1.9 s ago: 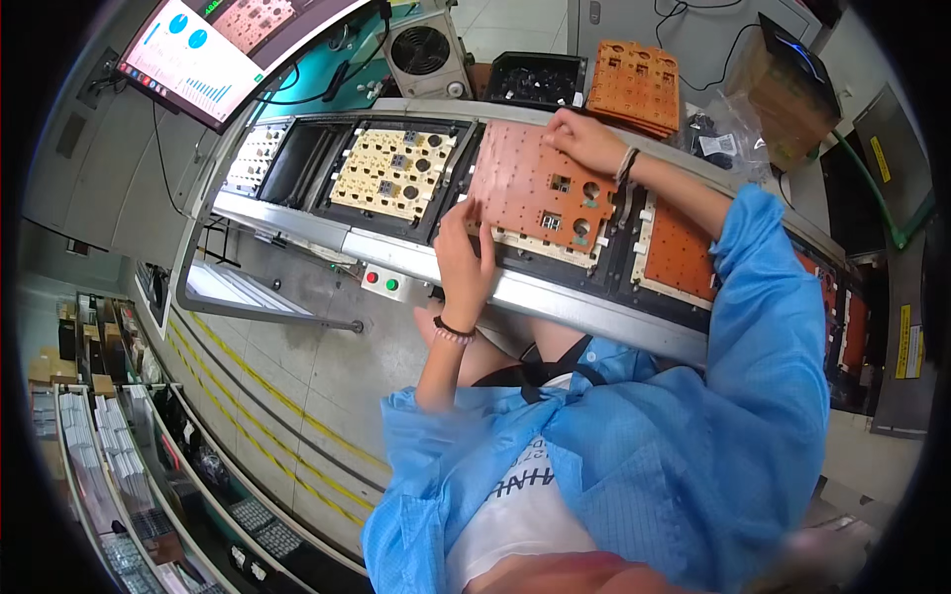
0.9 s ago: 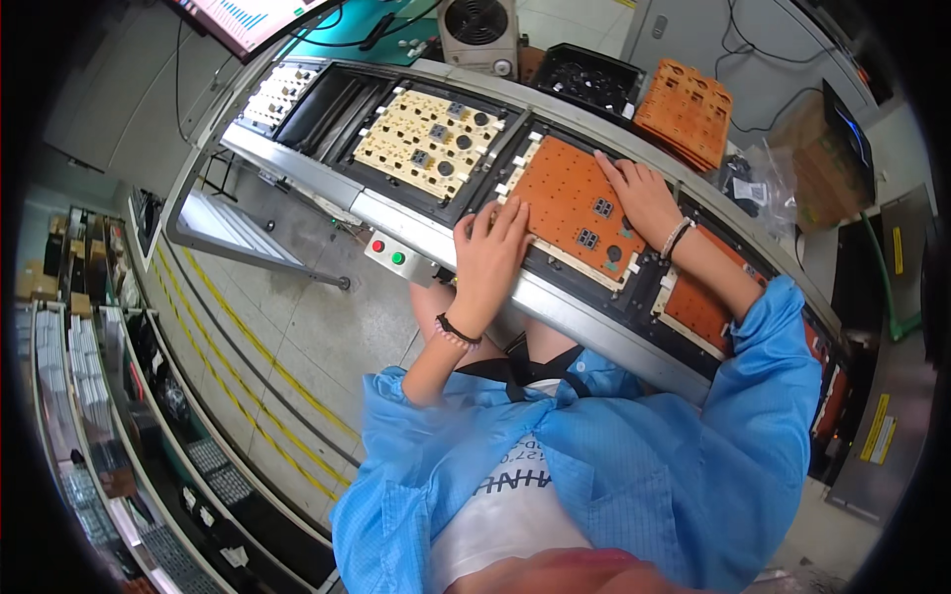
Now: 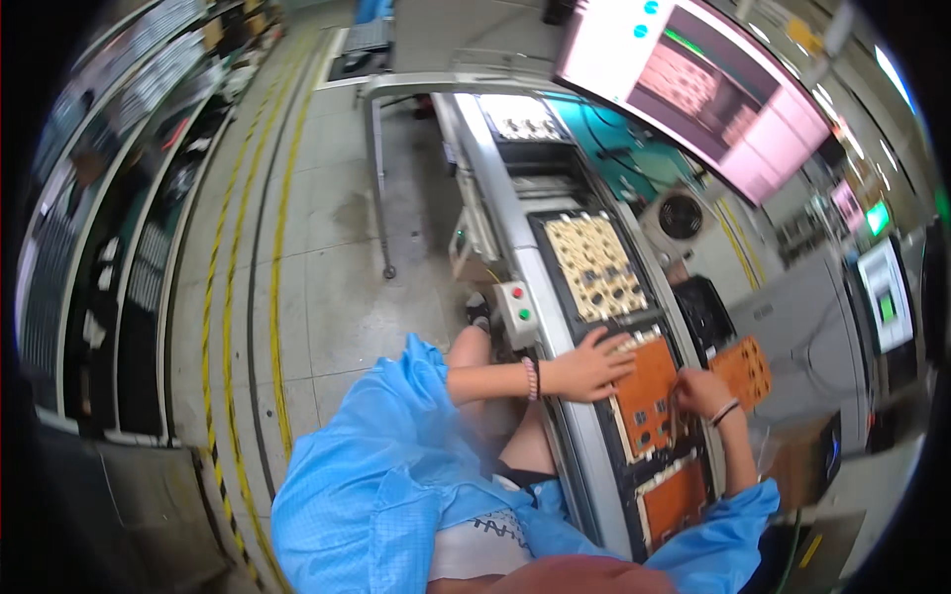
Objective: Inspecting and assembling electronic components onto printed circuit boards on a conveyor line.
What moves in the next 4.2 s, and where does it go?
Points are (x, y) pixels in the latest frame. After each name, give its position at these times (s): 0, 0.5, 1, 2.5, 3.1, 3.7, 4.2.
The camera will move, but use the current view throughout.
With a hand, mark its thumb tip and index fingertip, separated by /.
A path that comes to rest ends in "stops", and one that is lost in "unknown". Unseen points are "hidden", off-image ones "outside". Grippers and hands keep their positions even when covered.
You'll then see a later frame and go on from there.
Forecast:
left hand: (610, 390)/(631, 366) (619, 376)/(623, 364) (619, 358)/(616, 354) (613, 312)/(628, 319) (597, 310)/(611, 301) (591, 315)/(596, 308) (588, 301)/(590, 291)
right hand: (678, 394)/(679, 384) (701, 327)/(701, 320) (708, 316)/(709, 312) (635, 329)/(626, 312) (677, 295)/(665, 291) (637, 300)/(644, 294) (637, 301)/(643, 294)

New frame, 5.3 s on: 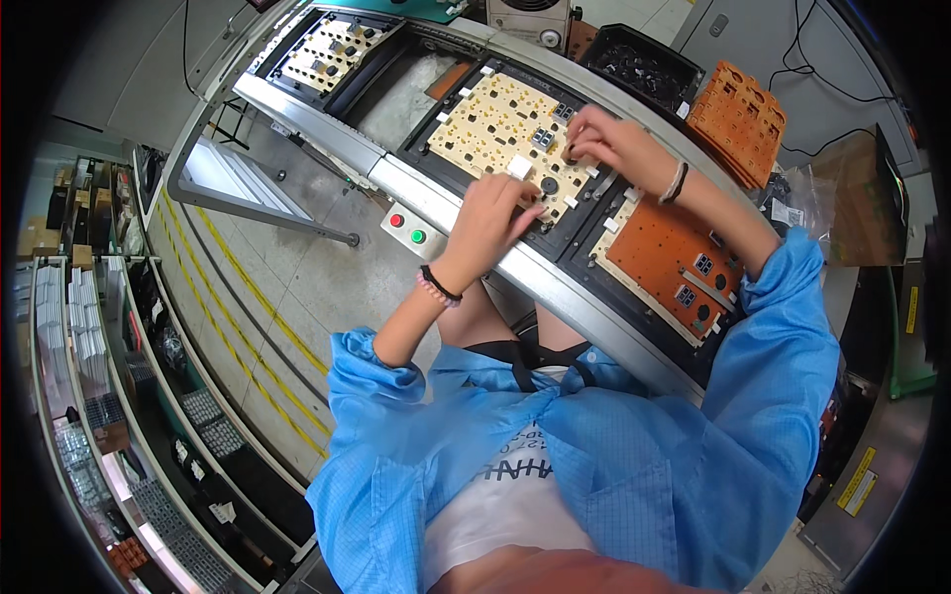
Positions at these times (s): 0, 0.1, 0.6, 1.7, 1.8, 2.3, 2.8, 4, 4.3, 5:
orange perforated cover plate: (739, 119) (739, 119) (739, 119) (739, 119) (739, 119) (739, 119) (739, 119) (698, 83) (720, 86) (633, 77)
black carrier with cream circuit board: (508, 144) (508, 144) (508, 144) (524, 147) (525, 144) (528, 142) (527, 140) (507, 142) (526, 150) (526, 150)
left hand: (536, 209)/(534, 194) (527, 204)/(527, 194) (511, 194)/(516, 194) (504, 105)/(495, 69) (496, 112)/(487, 74) (480, 133)/(464, 89) (458, 153)/(447, 112) (512, 185)/(506, 144) (523, 177)/(514, 156) (495, 149)/(475, 116)
right hand: (577, 139)/(569, 137) (573, 165)/(574, 158) (571, 165)/(571, 156) (633, 161)/(610, 140) (630, 159)/(608, 139) (611, 180)/(589, 166) (593, 201)/(578, 194) (708, 88)/(689, 56) (748, 107)/(727, 74) (654, 39)/(657, 40)

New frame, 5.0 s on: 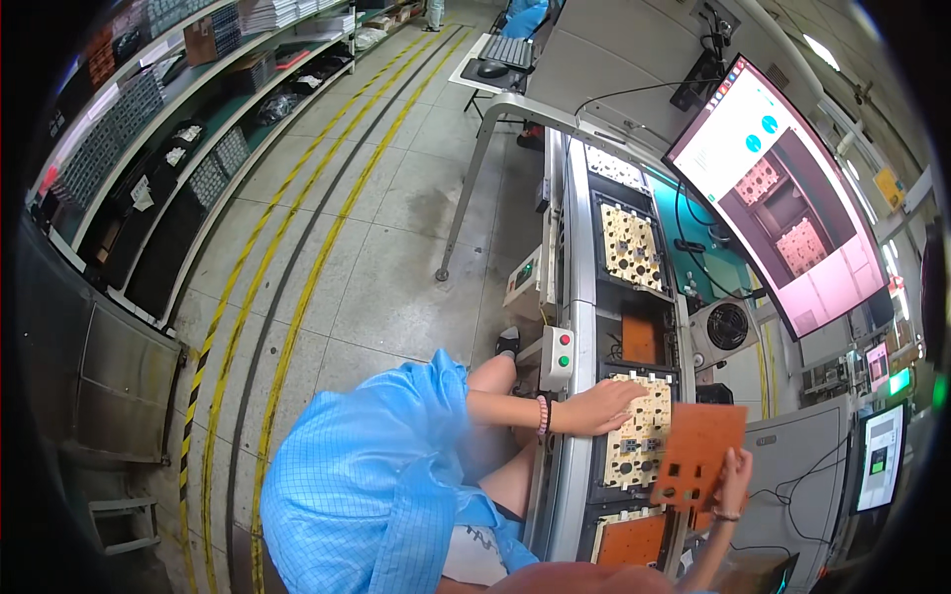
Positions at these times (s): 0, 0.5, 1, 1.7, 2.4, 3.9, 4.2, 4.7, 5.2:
orange perforated cover plate: (698, 454) (652, 418) (647, 423) (646, 427) (645, 440) (648, 456) (650, 458) (652, 457) (653, 451)
black carrier with cream circuit board: (639, 432) (639, 432) (639, 432) (639, 432) (639, 432) (639, 432) (639, 432) (641, 455) (641, 454)
left hand: (627, 419)/(643, 396) (622, 408)/(637, 372) (617, 409)/(632, 380) (619, 405)/(633, 385) (613, 414)/(628, 404) (600, 413)/(623, 405) (610, 435)/(638, 420) (609, 455)/(633, 442) (612, 394)/(633, 376)
right hand: (731, 452)/(731, 452) (681, 406)/(679, 414) (669, 430)/(679, 411) (672, 433)/(678, 412) (672, 454)/(678, 429) (648, 471)/(666, 444) (669, 482)/(682, 467) (673, 483)/(680, 478) (659, 428)/(658, 428)

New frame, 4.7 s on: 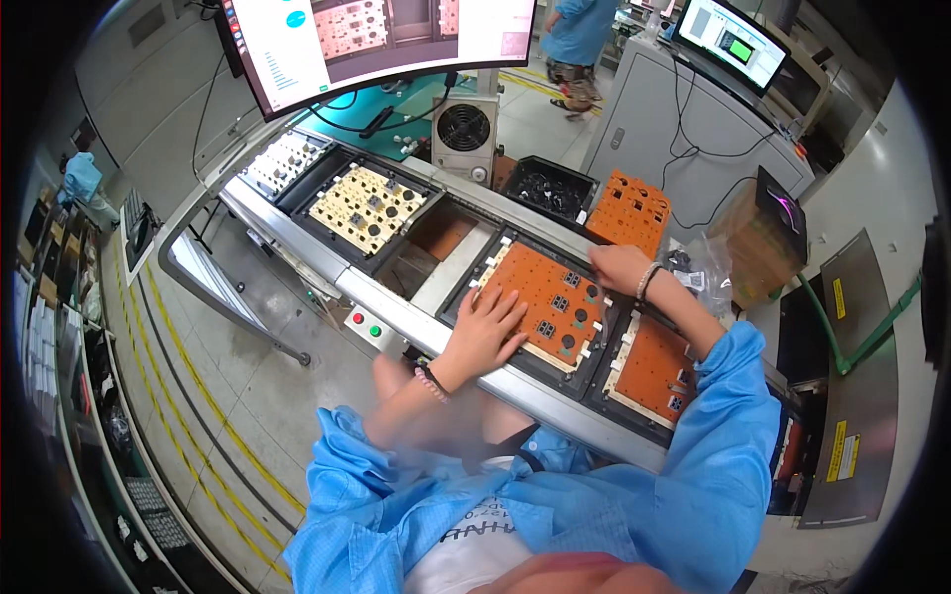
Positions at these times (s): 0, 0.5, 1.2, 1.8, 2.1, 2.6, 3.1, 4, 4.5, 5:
black carrier with cream circuit board: (366, 206) (366, 206) (380, 212) (406, 227) stops
left hand: (522, 335)/(523, 305) (464, 300)/(458, 271) (420, 278)/(415, 265) (449, 290)/(447, 291) (453, 268)/(452, 258) (434, 239)/(453, 236) (436, 261)/(438, 257) (395, 268)/(396, 259) (420, 279)/(420, 269) (421, 281)/(416, 268)
right hand: (598, 275)/(599, 266) (531, 265)/(532, 263) (548, 194)/(550, 189) (541, 180)/(545, 177) (492, 192)/(495, 192) (451, 231)/(448, 231) (483, 184)/(485, 193) (468, 233)/(467, 226) (471, 208)/(462, 206) (453, 222)/(453, 222)

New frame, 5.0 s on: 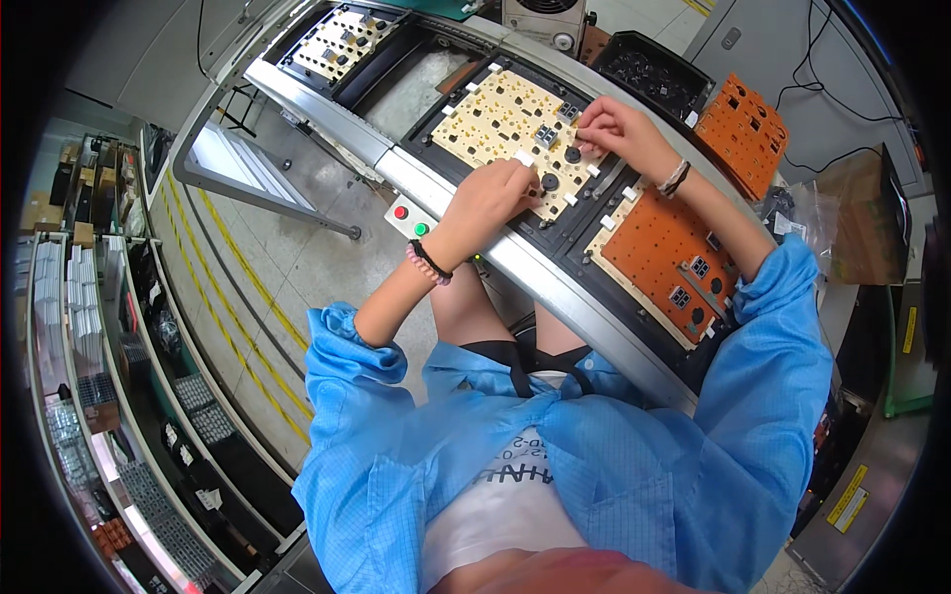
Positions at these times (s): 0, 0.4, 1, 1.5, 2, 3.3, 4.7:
orange perforated cover plate: (741, 134) (741, 134) (741, 134) (741, 134) (741, 134) (741, 134) (687, 103)
left hand: (536, 203)/(532, 188) (525, 192)/(521, 182) (513, 182)/(510, 174) (505, 176)/(502, 169) (499, 174)/(497, 167) (539, 146)/(544, 132) (507, 111)/(503, 70)
right hand: (582, 131)/(580, 130) (569, 153)/(571, 145) (561, 157)/(566, 150) (572, 172)/(576, 160) (586, 155)/(587, 135) (598, 182)/(598, 180) (740, 143)/(726, 106)

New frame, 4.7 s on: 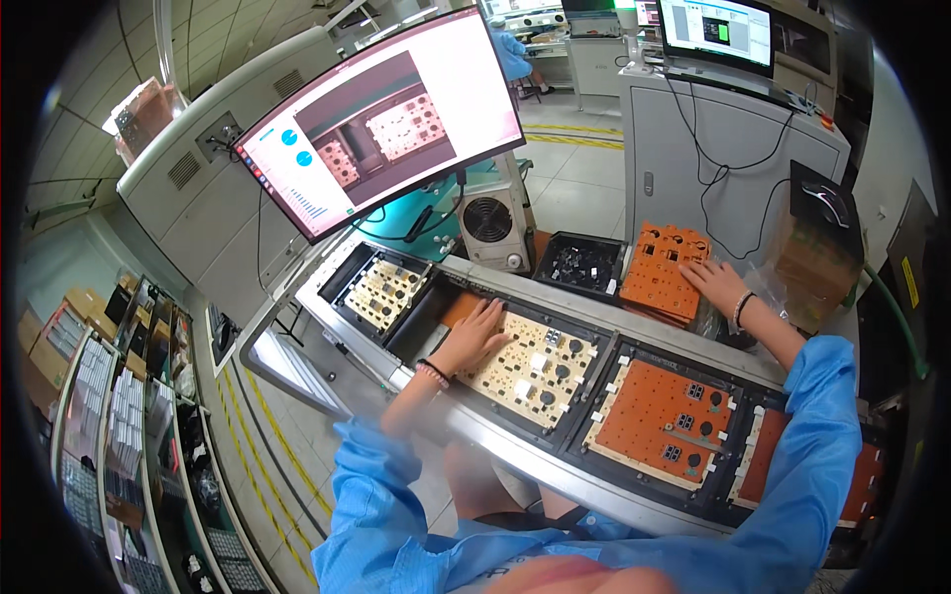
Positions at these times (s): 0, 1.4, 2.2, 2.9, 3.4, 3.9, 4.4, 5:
orange perforated cover plate: (666, 270) (670, 269) (600, 330) (561, 362) (561, 364) (564, 359) (569, 364) (593, 346)
black carrier with cream circuit board: (528, 367) (536, 369) (532, 381) (531, 369) (531, 369) (531, 369) (553, 370) (584, 354)
left hand: (505, 338)/(498, 303) (477, 389)/(473, 350) (495, 382)/(472, 345) (480, 378)/(485, 358) (492, 389)/(492, 367) (493, 390)/(490, 364) (517, 403)/(514, 369) (502, 380)/(495, 354)
right hand: (706, 286)/(682, 261) (704, 283)/(684, 260) (612, 285)/(612, 290) (575, 324)/(571, 320) (596, 350)/(571, 319) (597, 344)/(575, 316) (616, 327)/(617, 318) (550, 302)/(553, 299)

